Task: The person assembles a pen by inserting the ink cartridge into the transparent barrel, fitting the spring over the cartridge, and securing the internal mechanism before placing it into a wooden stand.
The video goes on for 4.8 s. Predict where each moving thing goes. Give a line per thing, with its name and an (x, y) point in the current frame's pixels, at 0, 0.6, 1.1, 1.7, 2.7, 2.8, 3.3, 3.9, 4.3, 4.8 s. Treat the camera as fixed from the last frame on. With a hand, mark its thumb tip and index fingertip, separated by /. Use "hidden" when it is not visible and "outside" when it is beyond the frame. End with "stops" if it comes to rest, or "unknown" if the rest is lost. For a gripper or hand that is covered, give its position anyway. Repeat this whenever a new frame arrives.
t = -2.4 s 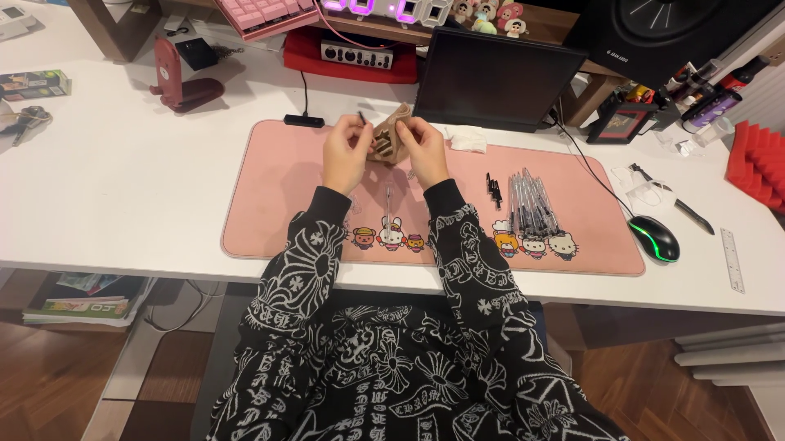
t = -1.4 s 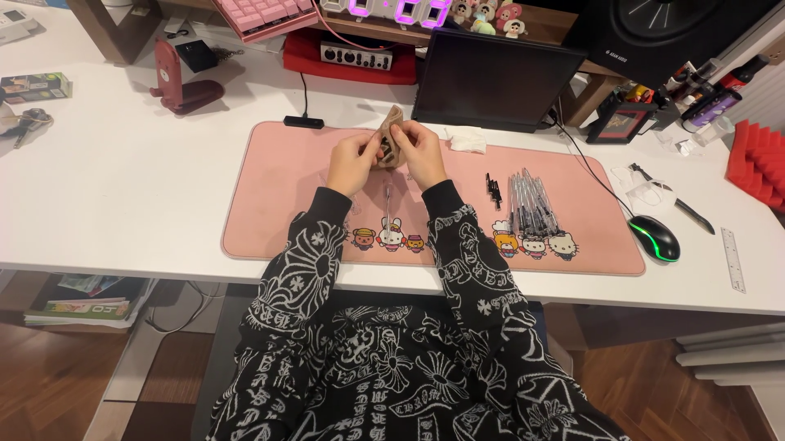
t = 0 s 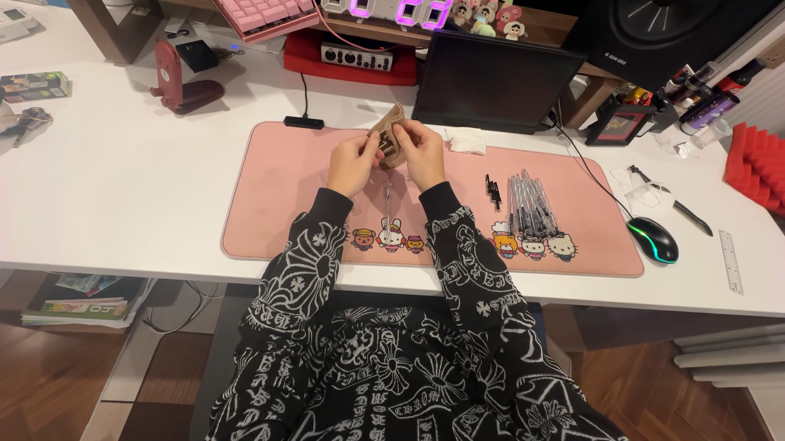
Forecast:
left hand: (378, 134)/(381, 158) (381, 134)/(383, 154) (383, 141)/(379, 142) (375, 131)/(374, 131) (381, 139)/(380, 138) (382, 140)/(380, 138) (381, 133)/(381, 143) stops

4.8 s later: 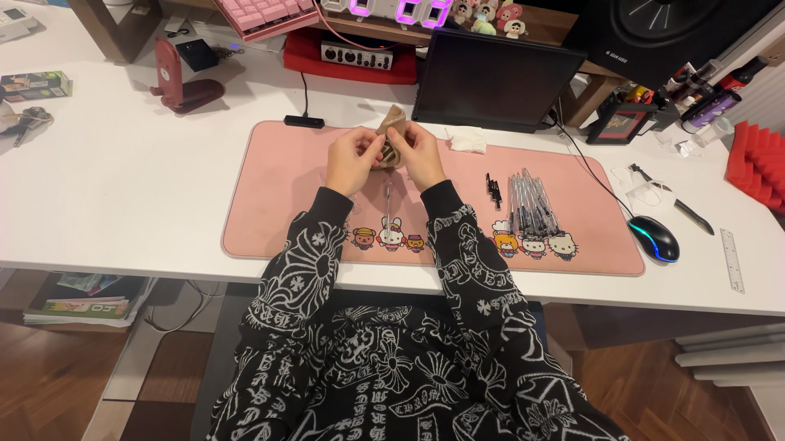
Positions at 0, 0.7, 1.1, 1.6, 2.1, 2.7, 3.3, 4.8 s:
left hand: (385, 138)/(382, 145) (379, 133)/(380, 138) (376, 133)/(377, 138) (375, 132)/(375, 134) (374, 128)/(373, 134) (377, 132)/(377, 137) (371, 127)/(371, 133) (383, 133)/(379, 135)

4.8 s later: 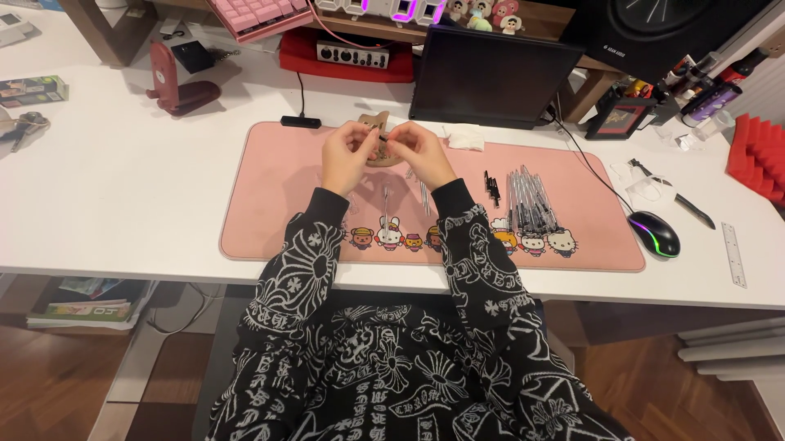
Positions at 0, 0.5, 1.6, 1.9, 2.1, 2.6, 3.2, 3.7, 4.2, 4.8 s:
clear pen with ink cartridge: (385, 206) (385, 206) (385, 205) (381, 205) (376, 207) (373, 195) (392, 178) (393, 177) (390, 177) (389, 173)
small black pen mechanism: (383, 137) (385, 138) (410, 120) (410, 121) (411, 124) (412, 134) (414, 130) (412, 131) (402, 134) (396, 134)
left hand: (378, 132)/(375, 134) (384, 133)/(384, 133) (390, 185)/(375, 189) (388, 182)/(375, 190) (387, 182)/(375, 191) (398, 168)/(387, 173) (400, 151)/(402, 152) (404, 154)/(405, 155) (398, 145)/(400, 145) (395, 141)/(397, 139)
right hand: (384, 143)/(386, 134) (380, 146)/(382, 136) (410, 127)/(411, 106) (410, 126)/(409, 108) (412, 126)/(409, 112) (416, 122)/(417, 113) (422, 116)/(422, 107) (420, 116)/(420, 108) (403, 124)/(403, 118) (396, 127)/(392, 122)

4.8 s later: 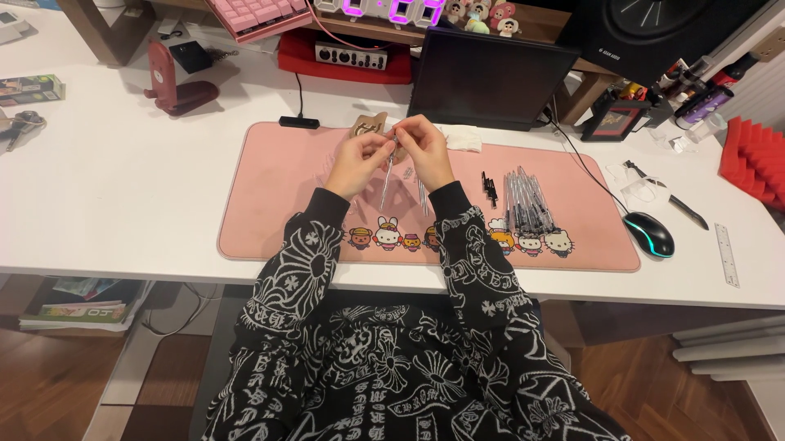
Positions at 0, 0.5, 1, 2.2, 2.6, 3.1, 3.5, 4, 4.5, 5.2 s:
clear pen with ink cartridge: (388, 174) (404, 159) (396, 152) (403, 138) (384, 124) (362, 126) (368, 128) (374, 125) stops
small black pen mechanism: (395, 136) (411, 129) (405, 121) hidden hidden hidden hidden hidden hidden hidden
left hand: (393, 142)/(395, 141) (405, 165)/(406, 160) (399, 157)/(399, 152) (402, 154)/(398, 141) (377, 126)/(372, 117) (351, 112)/(360, 113) (361, 115)/(370, 119) (359, 113)/(364, 118) (366, 119)/(370, 123) (363, 118)/(370, 122)
right hand: (395, 129)/(391, 124) (418, 118)/(415, 112) (398, 129)/(406, 107) (407, 126)/(420, 101) (414, 121)/(417, 119) (378, 151)/(377, 125) (384, 153)/(377, 130) (423, 124)/(389, 126) (426, 123)/(394, 131) (431, 120)/(388, 129)

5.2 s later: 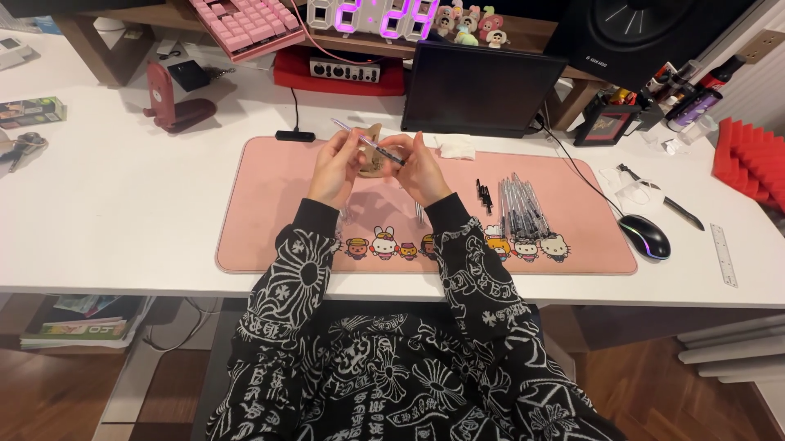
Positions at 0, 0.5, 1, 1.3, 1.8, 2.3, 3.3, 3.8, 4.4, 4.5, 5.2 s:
clear pen with ink cartridge: (369, 142) (379, 170) (397, 132) (374, 132) (380, 159) (390, 143) (356, 144) (437, 182) (520, 220) (520, 220) hidden
left hand: (357, 129)/(364, 134) (383, 151)/(394, 153) (338, 121)/(373, 130) (362, 133)/(368, 130) (384, 151)/(394, 148) (364, 139)/(378, 144) (380, 150)/(378, 142) (398, 180)/(396, 162) (295, 187)/(283, 193) (294, 192)/(279, 199) (308, 190)/(294, 202)
right hand: (423, 129)/(381, 140) (389, 143)/(378, 141) (421, 126)/(412, 123) (401, 137)/(395, 132) (405, 134)/(388, 132) (410, 132)/(405, 135) (385, 151)/(381, 148) (433, 182)/(431, 172) (530, 220)/(539, 216) (530, 220)/(539, 216) (449, 181)/(459, 176)

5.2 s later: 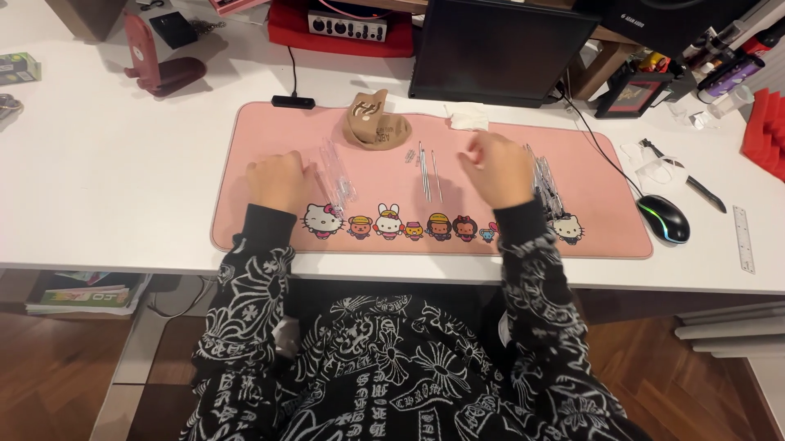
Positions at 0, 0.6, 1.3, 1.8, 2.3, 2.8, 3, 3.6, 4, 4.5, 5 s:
brown paper pouch: (373, 124) (365, 121) (385, 100) (391, 105) (385, 110) stops
empty transparent pen barrel: hidden (332, 171) (349, 109) (372, 86) (391, 94) (386, 125) (386, 114) (390, 121) (399, 89) (396, 87) (394, 123)
left hand: (309, 164)/(294, 176) (313, 170)/(301, 177) (346, 96)/(354, 107) (369, 102)/(365, 99) (380, 112)/(383, 105) (382, 128)/(380, 124) (381, 125)/(377, 119) (389, 131)/(383, 123) (385, 124)/(381, 114) (383, 121)/(378, 114) (388, 124)/(386, 119)
right hand: (460, 157)/(471, 152) (369, 100)/(388, 78) (397, 87)/(395, 78) (387, 95)/(380, 93) (383, 96)/(378, 95) (399, 94)/(391, 100) (392, 98)/(385, 106) (399, 92)/(390, 101) (388, 96)/(380, 107) (386, 98)/(376, 105) (397, 94)/(387, 104)

